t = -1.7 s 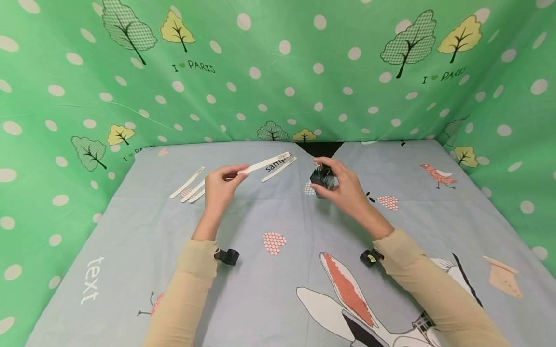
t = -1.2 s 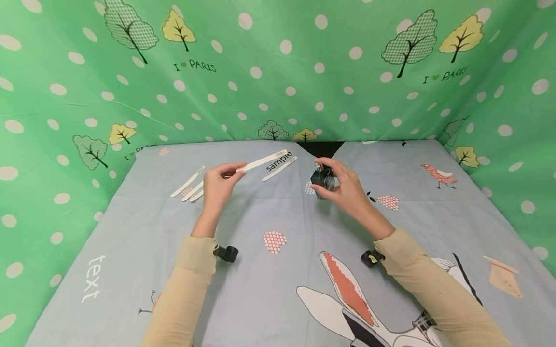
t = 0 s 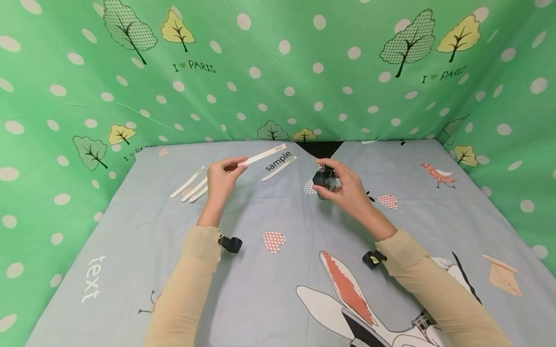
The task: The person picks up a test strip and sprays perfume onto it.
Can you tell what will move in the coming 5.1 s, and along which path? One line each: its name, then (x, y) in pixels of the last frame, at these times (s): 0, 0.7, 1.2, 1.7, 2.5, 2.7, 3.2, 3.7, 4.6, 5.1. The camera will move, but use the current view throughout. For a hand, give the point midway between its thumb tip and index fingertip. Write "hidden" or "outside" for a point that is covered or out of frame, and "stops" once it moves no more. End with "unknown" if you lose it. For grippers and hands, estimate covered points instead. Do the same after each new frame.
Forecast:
white paper test strip: (262, 156) (261, 155) (263, 154) (268, 155) (270, 161) stops
left hand: (242, 161) (242, 160) (245, 159) (251, 160) (253, 168) (254, 168) (248, 169) (241, 169) (224, 168) (211, 171)

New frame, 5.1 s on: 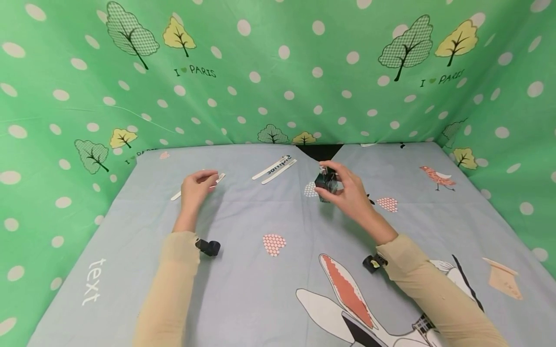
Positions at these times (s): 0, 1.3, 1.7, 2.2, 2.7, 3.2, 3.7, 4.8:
white paper test strip: (201, 188) (201, 188) (201, 188) (205, 187) (204, 185) (204, 185) (204, 185) (218, 175)
left hand: (212, 173) (188, 188) (186, 193) (186, 198) (187, 200) (188, 201) (189, 202) (194, 184)

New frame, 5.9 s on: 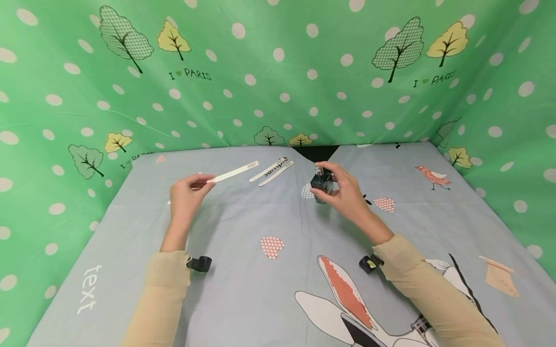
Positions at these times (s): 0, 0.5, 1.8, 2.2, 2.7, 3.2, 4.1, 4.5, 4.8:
white paper test strip: (233, 173) (243, 172) (263, 170) (268, 169) (271, 169) (274, 169) (270, 165) (267, 163) (265, 162)
left hand: (208, 179) (218, 177) (238, 175) (242, 175) (245, 174) (249, 174) (246, 170) (243, 168) (241, 166)

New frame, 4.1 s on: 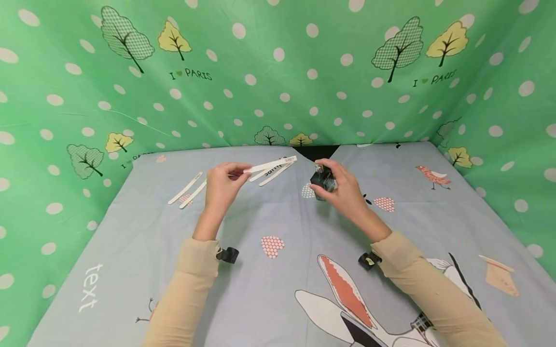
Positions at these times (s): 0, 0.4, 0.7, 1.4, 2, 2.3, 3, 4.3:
white paper test strip: (270, 165) (267, 162) (265, 161) (261, 156) (257, 153) (257, 153) (256, 163) (257, 166)
left hand: (246, 169) (244, 167) (242, 166) (240, 162) (237, 159) (238, 159) (239, 169) (220, 174)

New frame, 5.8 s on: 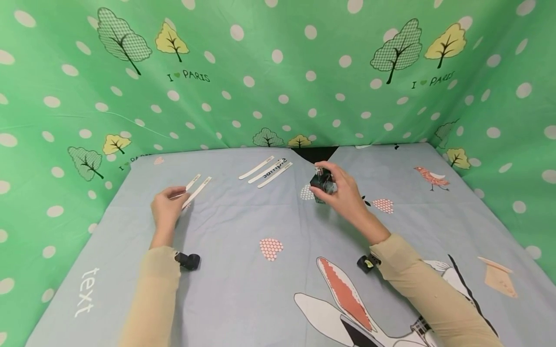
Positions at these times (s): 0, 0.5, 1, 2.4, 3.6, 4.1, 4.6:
white paper test strip: (196, 192) (196, 192) (195, 193) (201, 194) (218, 187) (225, 184) (231, 176)
left hand: (181, 191) (175, 199) (178, 205) (182, 211) (196, 202) (202, 198) (208, 189)

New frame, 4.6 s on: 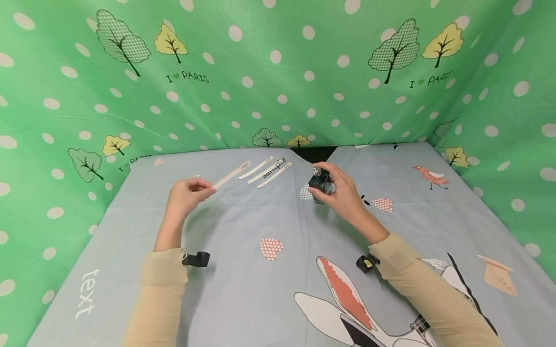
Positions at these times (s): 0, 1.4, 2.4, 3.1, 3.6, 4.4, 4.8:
white paper test strip: (230, 175) (254, 171) (273, 174) (279, 174) stops
left hand: (208, 189) (231, 184) (249, 185) (255, 185) stops

